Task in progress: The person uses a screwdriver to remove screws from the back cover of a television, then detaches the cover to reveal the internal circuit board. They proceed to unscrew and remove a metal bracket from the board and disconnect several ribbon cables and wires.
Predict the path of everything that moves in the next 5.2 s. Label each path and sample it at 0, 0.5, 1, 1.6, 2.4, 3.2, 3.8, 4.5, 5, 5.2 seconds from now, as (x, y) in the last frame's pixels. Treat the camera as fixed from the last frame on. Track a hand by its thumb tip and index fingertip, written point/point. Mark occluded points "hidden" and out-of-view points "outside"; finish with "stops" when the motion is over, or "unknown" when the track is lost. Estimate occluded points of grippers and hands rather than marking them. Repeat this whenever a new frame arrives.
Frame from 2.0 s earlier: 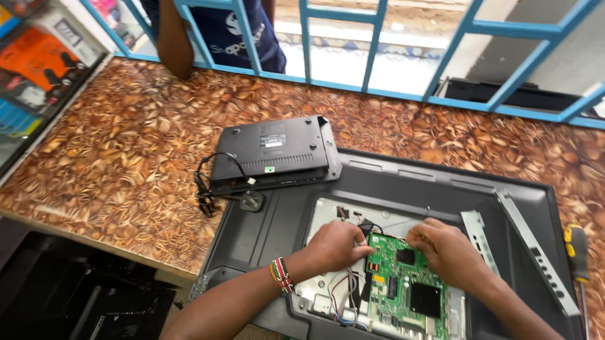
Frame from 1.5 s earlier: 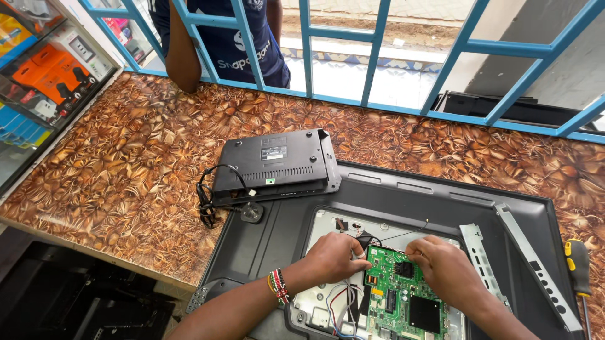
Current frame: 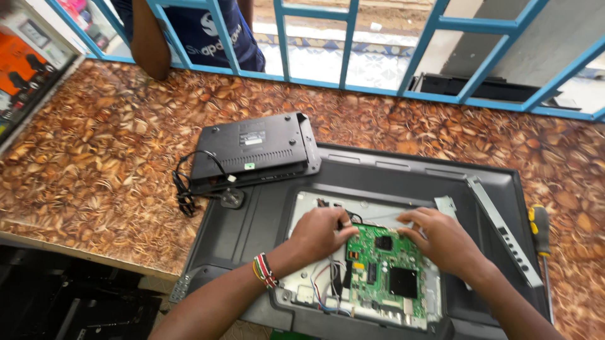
thin cable with white connector: (357, 219) (387, 225) (391, 225) (373, 208) (359, 208) stops
left hand: (360, 233)/(348, 231) (385, 228)/(385, 230) (388, 227)/(383, 226) (380, 202)/(376, 209) (365, 196)/(366, 192) (366, 202)/(367, 197) (371, 195)/(357, 200) (374, 192)/(360, 196) (372, 198)/(367, 197) (372, 197)/(368, 198)
right hand: (400, 232)/(398, 222) (399, 233)/(397, 230) (396, 234)/(399, 233) (396, 233)/(398, 235) (396, 232)/(389, 229) stops

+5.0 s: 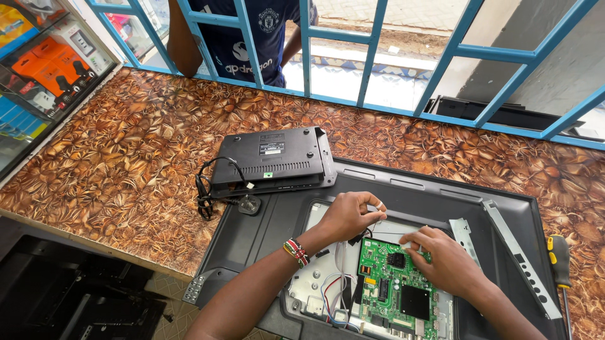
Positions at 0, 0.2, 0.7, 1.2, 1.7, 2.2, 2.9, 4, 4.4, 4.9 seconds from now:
left hand: (386, 214)/(381, 213) (385, 214)/(382, 214) (389, 218)/(375, 215) (389, 212)/(376, 216) (388, 208)/(365, 215) (386, 209)/(378, 214) (387, 210)/(371, 219) stops

